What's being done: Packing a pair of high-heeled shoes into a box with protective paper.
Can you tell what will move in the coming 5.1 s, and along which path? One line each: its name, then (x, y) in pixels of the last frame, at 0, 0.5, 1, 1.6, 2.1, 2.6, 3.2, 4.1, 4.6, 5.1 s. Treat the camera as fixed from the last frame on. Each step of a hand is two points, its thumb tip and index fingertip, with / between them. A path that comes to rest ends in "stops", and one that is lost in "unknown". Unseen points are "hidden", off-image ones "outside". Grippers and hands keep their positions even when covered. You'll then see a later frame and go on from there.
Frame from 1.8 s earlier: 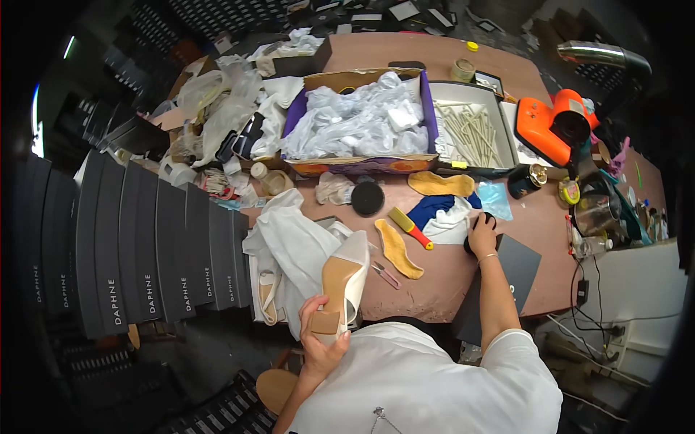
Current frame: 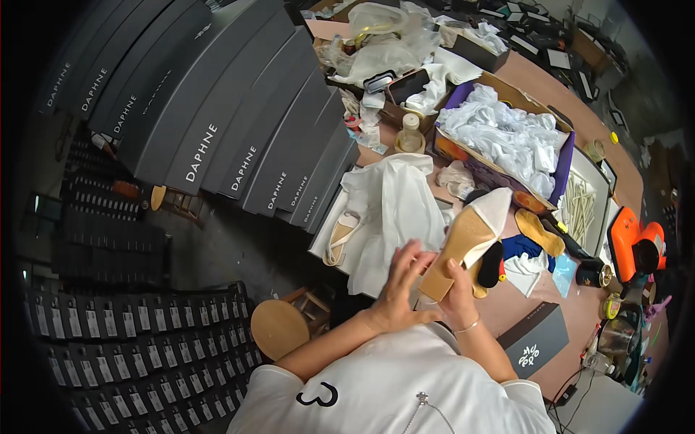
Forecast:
white block-heel shoe: (467, 241) (459, 239) (458, 259) (464, 266) (511, 274) (512, 296) stops
white block-heel shoe: (341, 235) (330, 215) (414, 254) (422, 254) (429, 256) (431, 242) (503, 279) (454, 273) (458, 273) (421, 303)
white shoe dust bag: (400, 222) (400, 222) (400, 222) (400, 222) (400, 222) (400, 222) (400, 222) (446, 221) (450, 267) (416, 306)
left hand: (441, 315)/(425, 254) (327, 246)/(319, 221) (398, 268)/(429, 279) (404, 281)/(437, 287) (401, 270)/(434, 276) (423, 275)/(420, 245) (433, 299)/(441, 275) (427, 237)/(431, 230) (422, 331)/(437, 332) (363, 368)/(379, 351)
right hand: (449, 261)/(435, 244) (469, 256)/(440, 257) (468, 278)/(432, 287) (472, 292)/(435, 290) (503, 301)/(497, 294) (436, 299)/(447, 257) (486, 310)/(504, 282) (472, 275)/(453, 267) (457, 277)/(452, 252) (426, 307)/(430, 278)

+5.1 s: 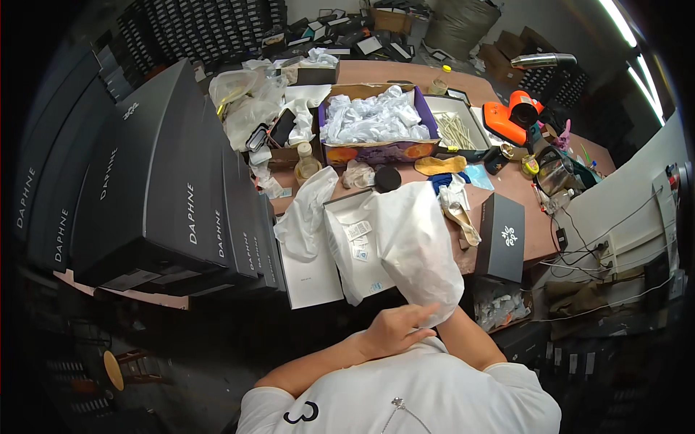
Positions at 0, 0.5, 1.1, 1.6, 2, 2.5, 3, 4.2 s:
white block-heel shoe: (418, 247) (337, 214) (353, 247) (343, 236) (342, 237) hidden hidden hidden
white shoe dust bag: (418, 250) (328, 202) (355, 235) (364, 232) (359, 229) (369, 229) stops
translucent protective paper sheet: (350, 255) (350, 255) (351, 292) (342, 257) (320, 260) (353, 262) (399, 235) hidden
left hand: (426, 329)/(425, 303) (329, 240)/(322, 230) (341, 306)/(349, 310) (351, 291)/(347, 288) (326, 299)/(324, 297) (358, 281)/(360, 267) (370, 274)/(362, 255) (322, 262)/(325, 234)
right hand: (424, 246)/(406, 235) (385, 293)/(378, 278) (365, 267)/(364, 250) (347, 262)/(350, 250) (348, 265)/(349, 252) (398, 235)/(404, 229) (427, 212)/(428, 210) (441, 279)/(446, 278)

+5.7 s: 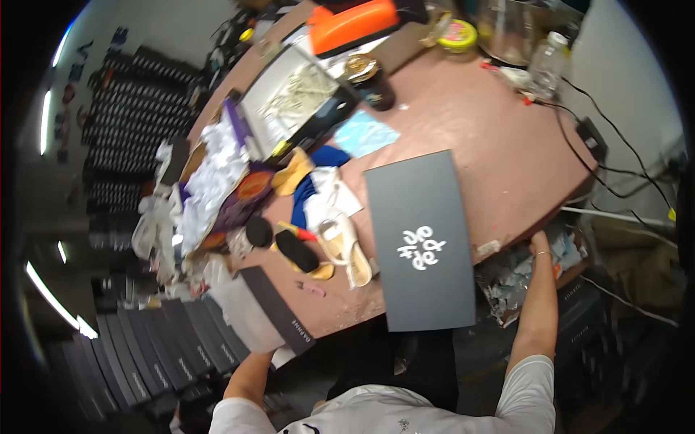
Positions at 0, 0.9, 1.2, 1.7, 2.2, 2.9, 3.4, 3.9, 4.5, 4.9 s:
white block-heel shoe: (345, 247) (345, 247) (345, 247) (368, 221) (261, 342) (277, 337) (256, 304) (251, 316) (263, 316) hidden
white shoe dust bag: (220, 299) (220, 299) (222, 305) (214, 339) (199, 335) (229, 320) (208, 331) (229, 333) (239, 328) (273, 302)
translucent protective paper sheet: (244, 312) (244, 312) (244, 312) (244, 312) (244, 312) (244, 312) (244, 312) (244, 312) (244, 312) (272, 310)
left hand: (290, 323)/(285, 304) (256, 317)/(253, 311) (231, 323)/(229, 319) (217, 341)/(218, 338) (213, 351)/(211, 345) (243, 351)/(237, 342) (217, 371)/(202, 367) (227, 371)/(237, 349) (232, 328)/(231, 313) (298, 313)/(286, 299)
right hand: (528, 218)/(521, 218) (344, 373)/(348, 360) (341, 304)/(344, 282) (352, 255)/(355, 231) (233, 351)/(237, 348) (251, 343)/(254, 341) (236, 340)/(236, 326) (246, 351)/(239, 339) (266, 356)/(265, 328) (302, 354)/(299, 343)

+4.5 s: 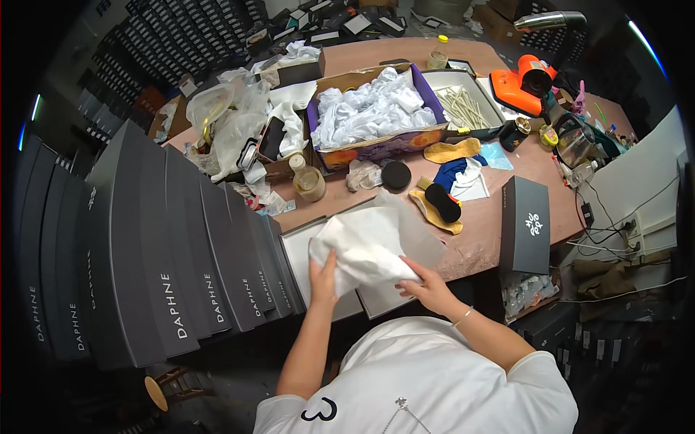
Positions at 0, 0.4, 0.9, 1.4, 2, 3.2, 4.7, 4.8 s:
white shoe dust bag: (358, 252) (365, 244) (365, 233) hidden hidden hidden hidden hidden
gray shoebox base: (380, 291) (380, 291) (380, 291) (380, 291) (377, 269) (121, 266) stops
gray shoebox lid: (302, 266) (302, 266) (320, 271) (385, 240) (371, 262) (87, 249) stops
translucent protective paper sheet: (416, 230) (408, 241) (373, 241) hidden hidden hidden hidden hidden
gray shoebox lid: (527, 225) (527, 225) (527, 225) (527, 225) (527, 225) (525, 218) (381, 252) (384, 251)
left hand: (337, 252)/(320, 237) (396, 261)/(374, 246) (362, 301)/(355, 296) (372, 298)/(374, 288) (373, 288)/(370, 274) (301, 376)/(290, 376) (369, 272)/(359, 265) (365, 265)/(364, 262)
right hand: (402, 285)/(401, 257) (410, 297)/(404, 287) (373, 268)/(370, 239) (418, 228)/(409, 222) (407, 247)/(403, 228) (513, 195)/(523, 181) (412, 266)/(416, 267) (419, 260)/(421, 267)

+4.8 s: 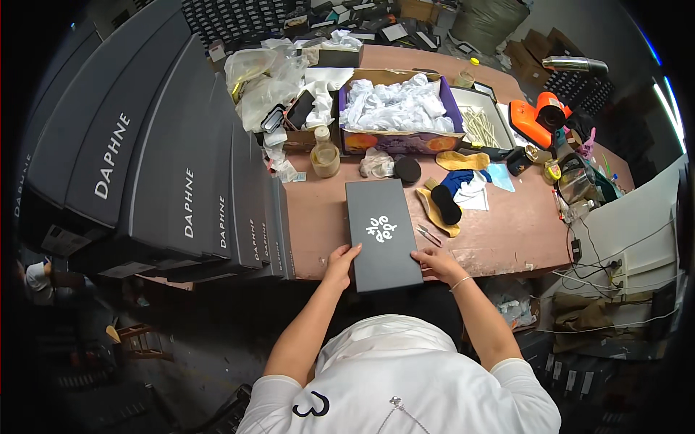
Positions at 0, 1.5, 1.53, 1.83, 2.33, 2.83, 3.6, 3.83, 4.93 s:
gray shoebox lid: (382, 234) (322, 224) stops
gray shoebox base: (382, 247) (388, 212) stops
shoe in white dust bag: hidden (387, 211) (388, 213) (440, 207) (472, 214) stops
ribbed white protective sheet: hidden (446, 169) (446, 169) (446, 169) (380, 212) (347, 244) (333, 233) (383, 239) (388, 203)
white shoe dust bag: hidden hidden hidden hidden (389, 258) (374, 238) (378, 224) (382, 242) (359, 224)
left hand: (361, 246)/(359, 245) (412, 285)/(416, 270) (405, 284)/(408, 265) (394, 285)/(397, 264) (332, 280)/(334, 273) (323, 247)/(331, 253) (380, 257)/(374, 235) (356, 241)/(350, 237) (353, 235)/(339, 220)
right hand: (414, 252)/(413, 260) (393, 224)/(388, 206) (392, 220)/(386, 205) (454, 208)/(448, 203) (413, 264)/(403, 246) (379, 258)/(383, 245) (386, 252)/(388, 241) (410, 253)/(418, 235) (368, 253)/(368, 248)

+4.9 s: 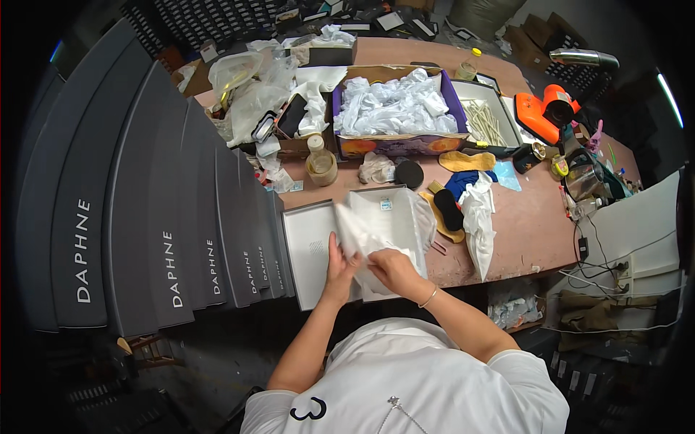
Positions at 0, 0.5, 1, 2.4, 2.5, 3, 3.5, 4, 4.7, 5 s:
white shoe dust bag: (363, 239) (345, 257) (336, 251) (315, 226) (321, 216) (318, 242) stops
cream pointed strappy shoe: (363, 241) (347, 261) (334, 257) (420, 253) (418, 244) (398, 246) (392, 236) (375, 296) stops
left hand: (356, 252)/(342, 234) (317, 247)/(328, 237) (349, 281)/(336, 266) (291, 224)/(285, 211) (317, 234)/(309, 218) outside (415, 306)/(393, 260) (353, 257)/(380, 257) stops
right hand: (372, 268)/(372, 263) (390, 272)/(395, 266) (344, 261)/(346, 262) (433, 293)/(426, 269) (430, 285)/(425, 261) (412, 286)/(408, 259) (402, 291)/(402, 262) (377, 298)/(365, 286) (373, 290)/(357, 266) (378, 296)/(355, 271)

